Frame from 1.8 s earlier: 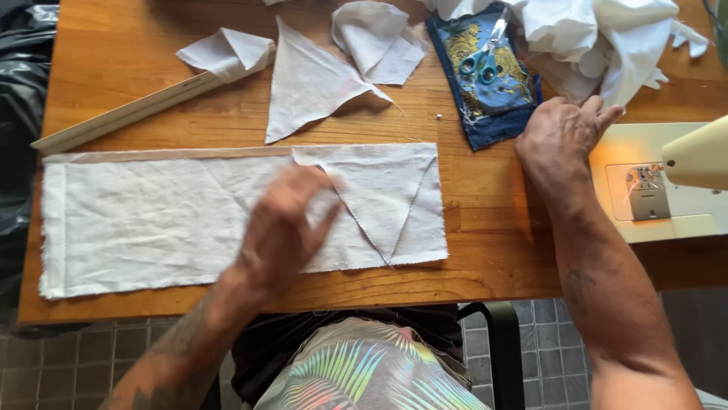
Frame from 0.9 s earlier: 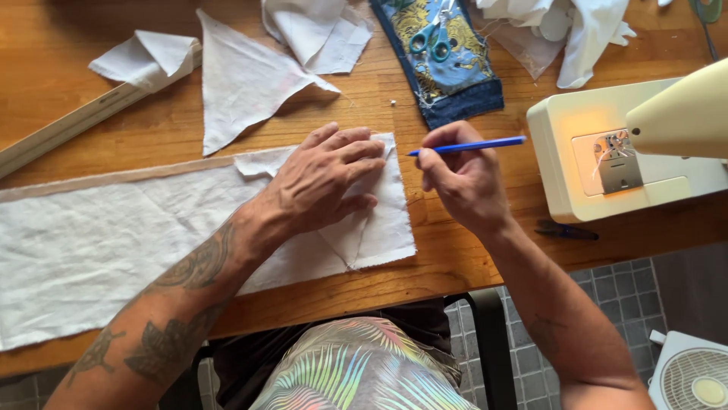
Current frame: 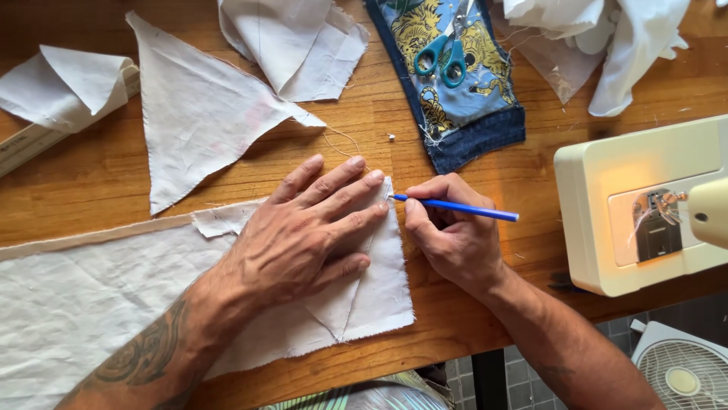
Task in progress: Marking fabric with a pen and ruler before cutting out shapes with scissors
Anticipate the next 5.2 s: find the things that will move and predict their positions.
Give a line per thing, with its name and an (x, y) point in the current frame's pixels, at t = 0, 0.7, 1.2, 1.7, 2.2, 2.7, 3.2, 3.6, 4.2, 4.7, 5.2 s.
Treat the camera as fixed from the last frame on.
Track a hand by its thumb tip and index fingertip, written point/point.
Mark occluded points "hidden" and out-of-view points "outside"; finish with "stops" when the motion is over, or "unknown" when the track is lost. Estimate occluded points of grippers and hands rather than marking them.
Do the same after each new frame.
blue ballpoint pen: (454, 206) (462, 210) (455, 213) (457, 212) (460, 211) (452, 212) (449, 209) (449, 211) (448, 211) (447, 211) (423, 225)
left hand: (370, 262)/(386, 208) (370, 263)/(384, 200) (370, 261)/(383, 204) (370, 262)/(380, 199) (371, 262)/(384, 195) (368, 264)/(384, 209) (367, 263)/(381, 210) (368, 260)/(383, 212) (367, 260)/(382, 212) (368, 261)/(382, 212) (366, 266)/(370, 176)
right hand: (410, 201)/(411, 199) (414, 202)/(414, 199) (408, 205)/(408, 200) (411, 205)/(410, 200) (414, 203)/(413, 199) (406, 205)/(406, 200) (404, 203)/(403, 197) (402, 203)/(402, 198) (402, 204)/(402, 197) (401, 204)/(403, 200) (396, 205)/(384, 198)

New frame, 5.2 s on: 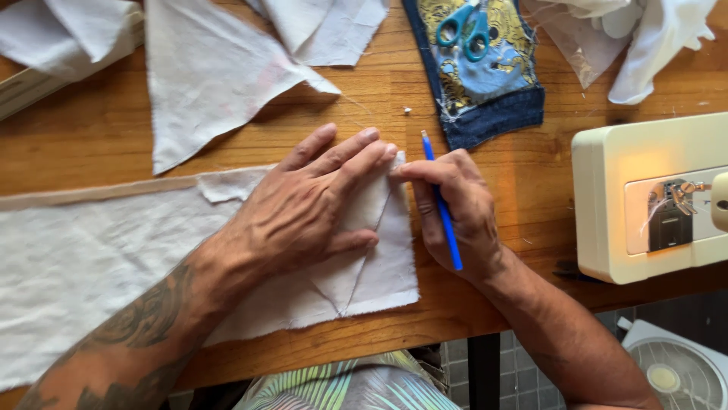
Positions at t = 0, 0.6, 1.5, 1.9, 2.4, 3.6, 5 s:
blue ballpoint pen: (441, 202) (433, 208) (307, 193) (302, 194) (324, 157) (400, 315) (374, 172)
white triangular fabric piece: (350, 223) (350, 223) (350, 223) (350, 223) (350, 223) (350, 223) (331, 227)
left hand: (377, 242)/(389, 149) (227, 217)/(241, 196) (233, 174)/(223, 180) (228, 165)/(220, 174) (238, 189)/(223, 184) (339, 304)/(336, 303) (274, 186)/(270, 191)
right hand: (414, 180)/(403, 171) (398, 189)/(388, 143) (269, 195)/(260, 193) (264, 194)/(253, 191) (283, 176)/(285, 177) (364, 319)/(356, 314) (353, 184)/(329, 155)

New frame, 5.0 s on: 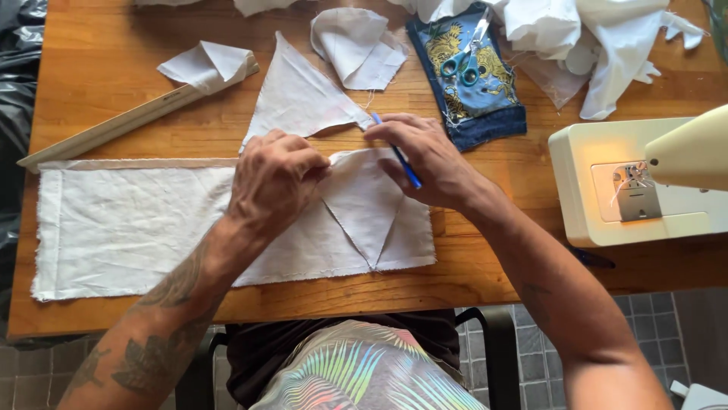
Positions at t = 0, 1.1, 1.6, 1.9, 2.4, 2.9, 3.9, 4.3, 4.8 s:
blue ballpoint pen: (396, 151) (415, 191) (430, 241) (431, 242) (431, 244) (445, 232) (445, 167) (452, 164) (455, 165)
cream triangular scale ruler: (139, 115) (139, 115) (131, 101) (180, 133) (291, 203) (292, 175) (286, 165) (292, 165) (301, 173)
white triangular fabric piece: (364, 194) (416, 87) stops
small white fabric scrap: (208, 65) (208, 65) (200, 61) (190, 58) (163, 50) stops
left hand: (322, 172)/(319, 174) (284, 246)/(216, 154) (121, 103)/(120, 95) unknown
right hand: (381, 161)/(365, 138) (382, 222)/(393, 168) (391, 270)/(416, 225) (394, 267)/(417, 225) (392, 272)/(417, 223) (408, 238)/(429, 212) (416, 164)/(426, 151) (415, 168)/(431, 151) (422, 167)/(433, 154)

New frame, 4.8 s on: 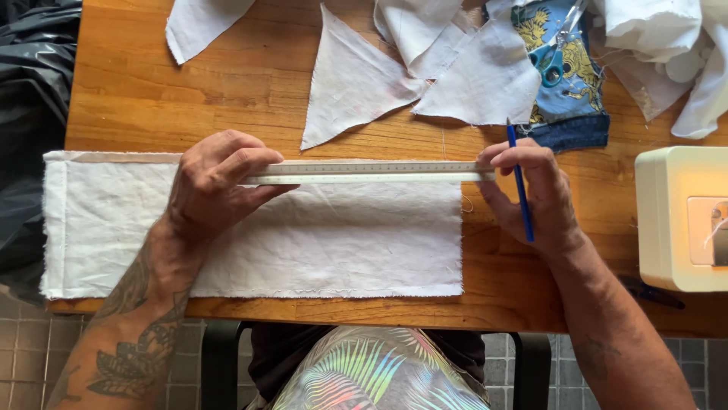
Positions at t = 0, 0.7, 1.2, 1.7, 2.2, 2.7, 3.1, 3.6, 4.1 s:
blue ballpoint pen: (520, 179) (561, 198) (558, 219) (416, 303) (508, 177) stops
cream triangular scale ruler: (347, 172) (390, 185) (383, 154) (341, 141) (332, 170) stops
left hand: (294, 173)/(281, 160) (298, 191)/(296, 186) (246, 144)/(209, 93) (341, 144)/(334, 80) (350, 162)/(355, 165) (347, 155)/(351, 160) (309, 161)/(304, 140) (307, 171)/(303, 163) (308, 168)/(301, 162)
right hand: (479, 175)/(497, 164) (534, 197)/(545, 176) (520, 221)/(544, 197) (349, 339)/(393, 284) (459, 178)/(475, 159) (456, 171)/(473, 158) (461, 173)/(481, 157) stops

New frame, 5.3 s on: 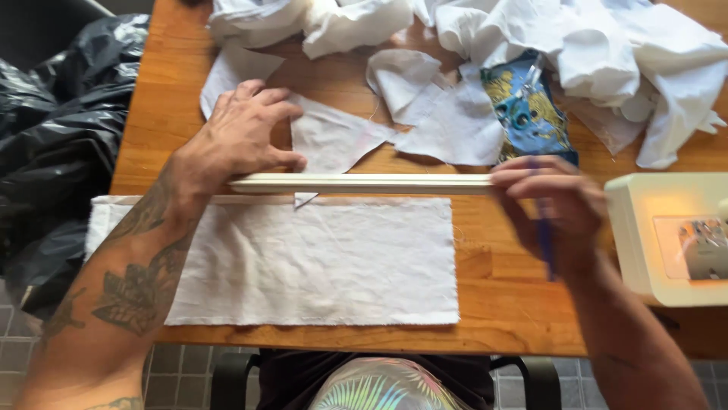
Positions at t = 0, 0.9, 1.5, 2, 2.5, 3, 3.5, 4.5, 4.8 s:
blue ballpoint pen: (544, 220) (417, 135) (401, 140) (402, 140) (402, 139) (417, 135) (517, 200) (478, 218) (476, 216)
cream triangular scale ruler: (364, 183) (273, 132) (269, 135) (269, 137) (271, 137) (280, 124) (319, 183) (335, 207) (334, 207)
white fabric triangle with pink stain: (328, 139) (293, 108) stops
left hand: (304, 164)/(302, 114) (216, 132)/(213, 120) (209, 128)/(209, 126) (213, 128)/(209, 125) (211, 128)/(211, 128) (244, 132)/(243, 133) (240, 93)/(251, 75) (306, 200)/(304, 201) (306, 199)/(305, 200)
right hand: (495, 187)/(513, 198) (379, 130)/(391, 119) (374, 139)/(381, 127) (377, 137)/(386, 128) (379, 139)/(384, 128) (382, 125)/(392, 119) (463, 186)/(488, 180) (451, 207)/(459, 202) (452, 206)/(456, 198)

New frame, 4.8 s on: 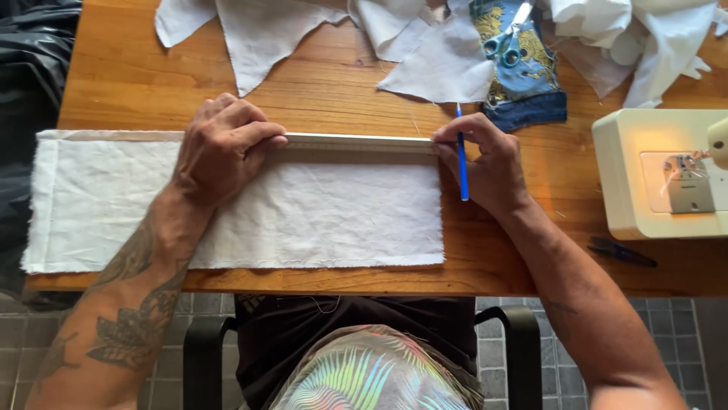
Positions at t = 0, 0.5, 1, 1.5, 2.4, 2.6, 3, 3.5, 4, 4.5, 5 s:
blue ballpoint pen: (462, 153) (464, 151) (465, 150) (467, 149) (459, 149) (460, 149) (459, 150) (469, 148) (415, 130) (342, 227) (344, 224)
cream triangular scale ruler: (313, 142) (313, 141) (313, 139) (319, 131) (317, 130) (317, 134) (315, 126) (318, 130) (304, 220) (297, 230) (308, 223)
left hand: (282, 134)/(281, 135) (285, 133)/(280, 134) (282, 134)/(280, 134) (289, 131)/(278, 123) (292, 123)/(279, 115) (292, 129)/(279, 122) (292, 114)/(279, 108) (286, 127)/(276, 118) (280, 273)/(277, 227) (292, 303)/(283, 262) (317, 296)/(302, 253)
right hand: (437, 144)/(442, 133) (436, 143)/(442, 133) (438, 139)/(445, 130) (447, 134)/(452, 127) (440, 142)/(446, 134) (440, 143)/(447, 134) (440, 144)/(447, 133) (447, 132)/(454, 126) (394, 131)/(406, 115) (324, 250)/(329, 215) (325, 247)/(332, 214)

